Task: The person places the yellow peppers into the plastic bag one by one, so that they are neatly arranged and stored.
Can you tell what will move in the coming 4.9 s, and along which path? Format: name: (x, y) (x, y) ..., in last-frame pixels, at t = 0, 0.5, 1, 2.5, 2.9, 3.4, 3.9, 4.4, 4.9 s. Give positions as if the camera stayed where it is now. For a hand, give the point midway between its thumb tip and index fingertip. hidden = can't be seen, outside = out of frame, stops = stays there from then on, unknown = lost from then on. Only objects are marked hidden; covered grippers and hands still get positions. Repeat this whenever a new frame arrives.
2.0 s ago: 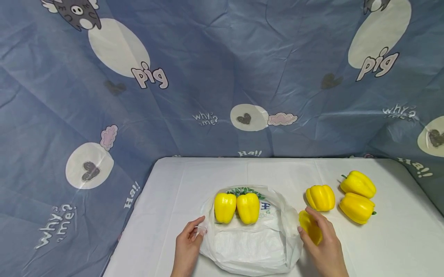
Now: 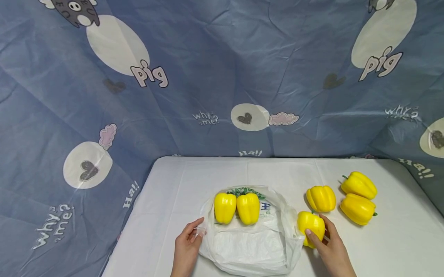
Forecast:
yellow bell pepper: (311, 229) (312, 228) (317, 229) (309, 221) (303, 221) (291, 222) (282, 220) (276, 218) (274, 215)
right hand: (308, 219) (311, 220) (317, 221) (310, 214) (303, 213) (290, 214) (280, 213) (272, 212) (271, 209)

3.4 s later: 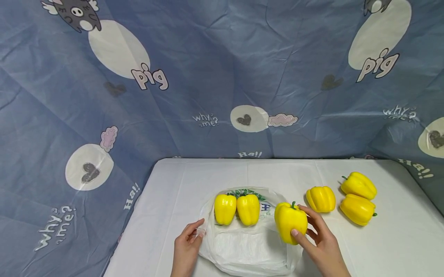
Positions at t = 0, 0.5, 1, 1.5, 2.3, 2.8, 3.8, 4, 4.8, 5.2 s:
yellow bell pepper: (291, 222) (281, 220) (276, 219) (274, 215) (272, 215) stops
right hand: (289, 215) (279, 214) (272, 212) (271, 210) (269, 210) (269, 209) (268, 207) (268, 207) (272, 209) (276, 211)

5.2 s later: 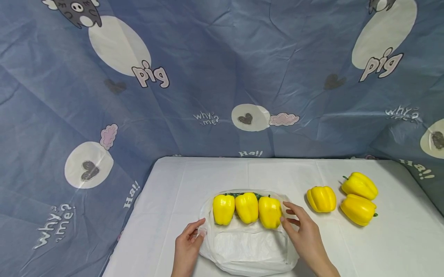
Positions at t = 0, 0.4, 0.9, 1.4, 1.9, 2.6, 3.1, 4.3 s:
right hand: (277, 211) (285, 209) (301, 205) (308, 198) (313, 193) (317, 194) (317, 196) (317, 203)

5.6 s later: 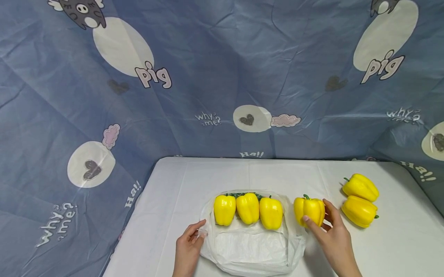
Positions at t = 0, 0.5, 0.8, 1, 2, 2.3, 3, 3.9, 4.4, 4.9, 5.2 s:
yellow bell pepper: (309, 212) (301, 214) (295, 216) (292, 217) (270, 224) (264, 226) (252, 233) (240, 240) (233, 243) (226, 245) (224, 244)
right hand: (309, 206) (300, 208) (293, 211) (289, 212) (266, 221) (260, 223) (249, 229) (237, 234) (230, 236) (225, 238) (224, 239)

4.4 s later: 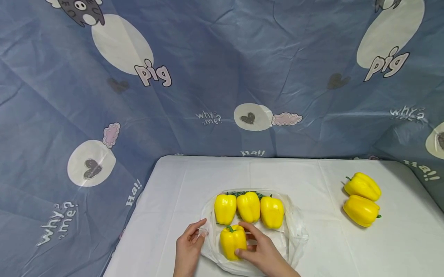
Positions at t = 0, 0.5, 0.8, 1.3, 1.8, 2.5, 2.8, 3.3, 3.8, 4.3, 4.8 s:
yellow bell pepper: (233, 242) (227, 244) (225, 243) stops
right hand: (231, 235) (226, 237) (224, 238) (224, 236) (228, 235) (242, 231) (250, 230) (264, 227) (275, 223) (288, 218) (305, 216)

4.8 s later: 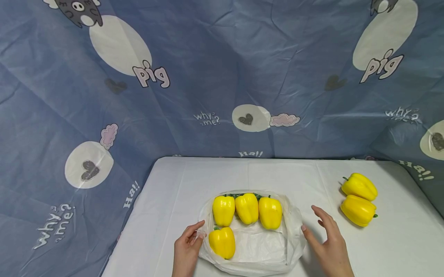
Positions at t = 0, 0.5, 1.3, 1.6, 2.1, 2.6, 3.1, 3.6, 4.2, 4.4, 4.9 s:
yellow bell pepper: (358, 211) (358, 211) (358, 211) (358, 211) (358, 210) (358, 210) (355, 209) (355, 210) (351, 212) (350, 212) (344, 211)
right hand: (303, 216) (322, 215) (348, 212) (355, 211) (363, 208) (359, 207) (356, 210) (355, 210) (351, 213) (349, 212) (343, 210)

